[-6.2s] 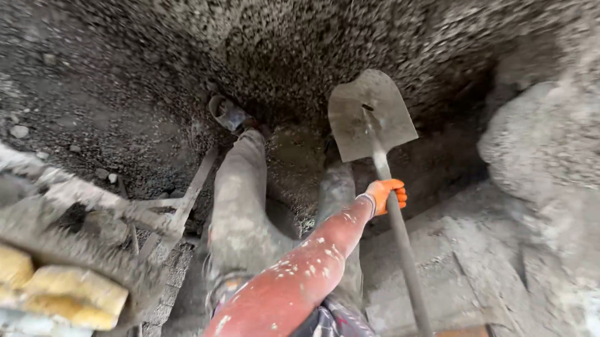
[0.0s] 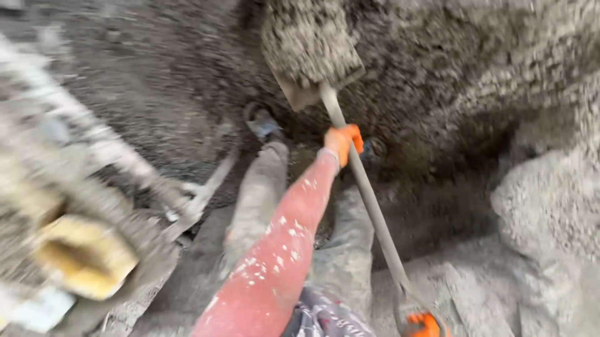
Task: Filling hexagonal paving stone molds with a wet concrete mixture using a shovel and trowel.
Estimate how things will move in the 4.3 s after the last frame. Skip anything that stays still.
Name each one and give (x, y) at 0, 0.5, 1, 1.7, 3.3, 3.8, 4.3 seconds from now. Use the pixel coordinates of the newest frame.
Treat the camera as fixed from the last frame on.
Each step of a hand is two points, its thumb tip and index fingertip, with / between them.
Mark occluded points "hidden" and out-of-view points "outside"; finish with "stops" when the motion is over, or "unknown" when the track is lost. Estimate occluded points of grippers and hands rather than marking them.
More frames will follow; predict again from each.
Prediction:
long-handled metal shovel: (356, 164) (263, 187) outside outside (346, 162) (181, 204) outside
left hand: (358, 128)/(358, 133) (264, 175)/(265, 175) outside outside (349, 133)/(349, 137) (166, 183)/(181, 192) outside

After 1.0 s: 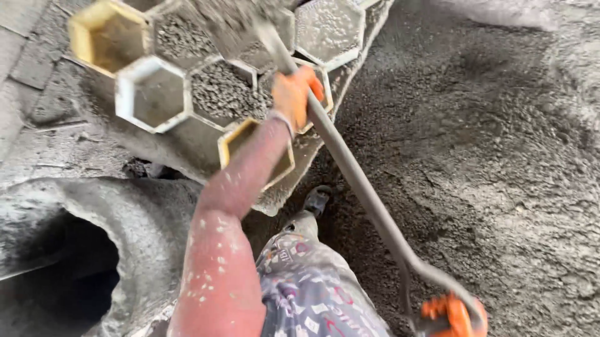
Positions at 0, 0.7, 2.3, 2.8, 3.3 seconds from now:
long-handled metal shovel: (323, 126) (344, 115) (375, 277) (391, 223) (310, 115)
left hand: (313, 74)/(314, 83) (325, 51)/(326, 59) (390, 269)/(387, 270) (403, 215)/(402, 223) (271, 47)/(278, 59)

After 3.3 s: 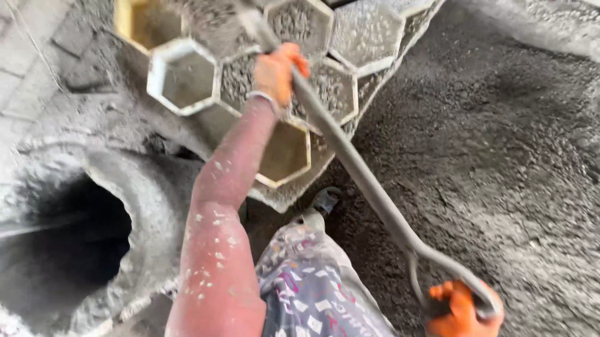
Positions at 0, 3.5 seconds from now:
long-handled metal shovel: (323, 122) (384, 188)
left hand: (296, 49)/(301, 62) (372, 120)/(381, 125)
right hand: (445, 279)/(446, 270) outside

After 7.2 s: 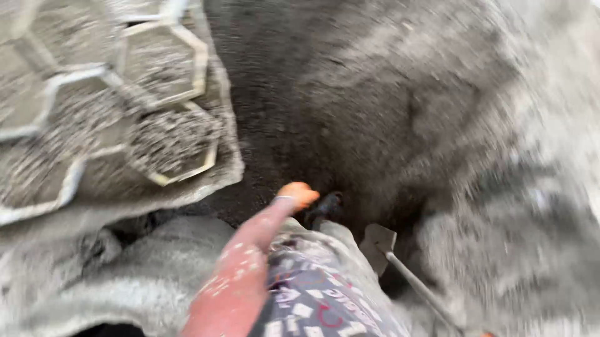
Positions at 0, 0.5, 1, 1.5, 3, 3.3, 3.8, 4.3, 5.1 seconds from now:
long-handled metal shovel: (405, 271) (438, 314) (453, 328) (474, 308) hidden hidden hidden hidden hidden
left hand: (314, 197)/(307, 200) (282, 197)/(276, 201) (329, 186)/(323, 185) (339, 192)/(329, 190) (238, 29)/(235, 26) outside outside outside outside
right hand: (462, 303)/(473, 308) outside outside (462, 265)/(466, 264) (372, 124)/(372, 126) (343, 39)/(350, 50) outside outside outside

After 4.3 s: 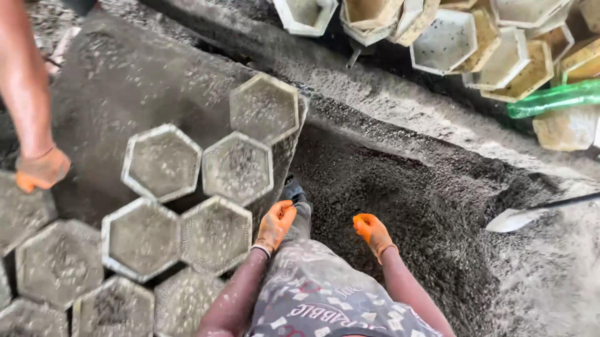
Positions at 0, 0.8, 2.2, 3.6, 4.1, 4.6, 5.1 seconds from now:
metal hand trowel: (355, 56) (356, 51) (322, 58) (220, 75) (235, 87) (145, 119) (177, 154)
cream hexagonal mold with smooth concrete: (264, 109) (264, 109) (206, 85) (206, 87) (212, 92) (211, 98) (211, 98)
left hand: (293, 213)/(292, 208) (295, 156)/(293, 156) (210, 113)/(202, 120) (221, 84)/(201, 97) (219, 97)/(201, 102) (133, 201)/(114, 213) (270, 231)/(263, 233)
right hand: (356, 222)/(354, 217) (356, 59)/(364, 62) (341, 75)/(339, 71) (246, 75)/(244, 67) (257, 96)/(260, 97) (175, 127)/(180, 124) (188, 156)/(202, 155)

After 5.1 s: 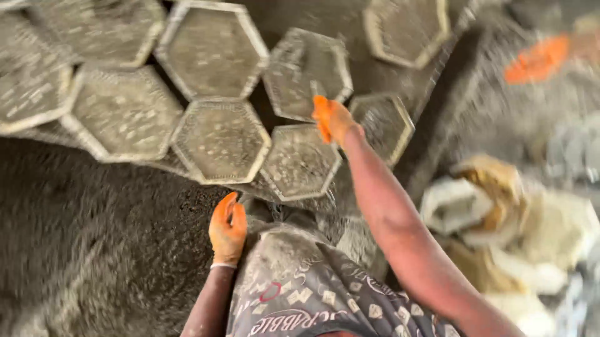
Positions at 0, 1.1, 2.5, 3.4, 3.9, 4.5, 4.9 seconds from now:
metal hand trowel: (317, 86) (401, 143) (378, 151) (440, 106) (446, 91) (385, 126) (371, 98)
hexagonal mold with lumpy concrete: (300, 161) (300, 161) (300, 161) (300, 161) (300, 161) (319, 146) (337, 136)
white hexagonal mold with concrete: (307, 75) (307, 75) (324, 47) (360, 42) stops
white hexagonal mold with concrete: (212, 51) (212, 51) (212, 51) (262, 46) (287, 64) stops
left hand: (234, 207)/(229, 196) (278, 181)/(261, 177) (304, 80)/(297, 70) (239, 66)/(234, 74) (346, 105)/(339, 97) (293, 167)/(286, 165) (346, 154)/(322, 133)
right hand: (316, 101)/(316, 115) (386, 162)/(390, 176) (361, 174)/(357, 174) (406, 112)/(398, 109) (418, 116)/(420, 114) (379, 154)/(377, 156) (369, 127)/(378, 126)

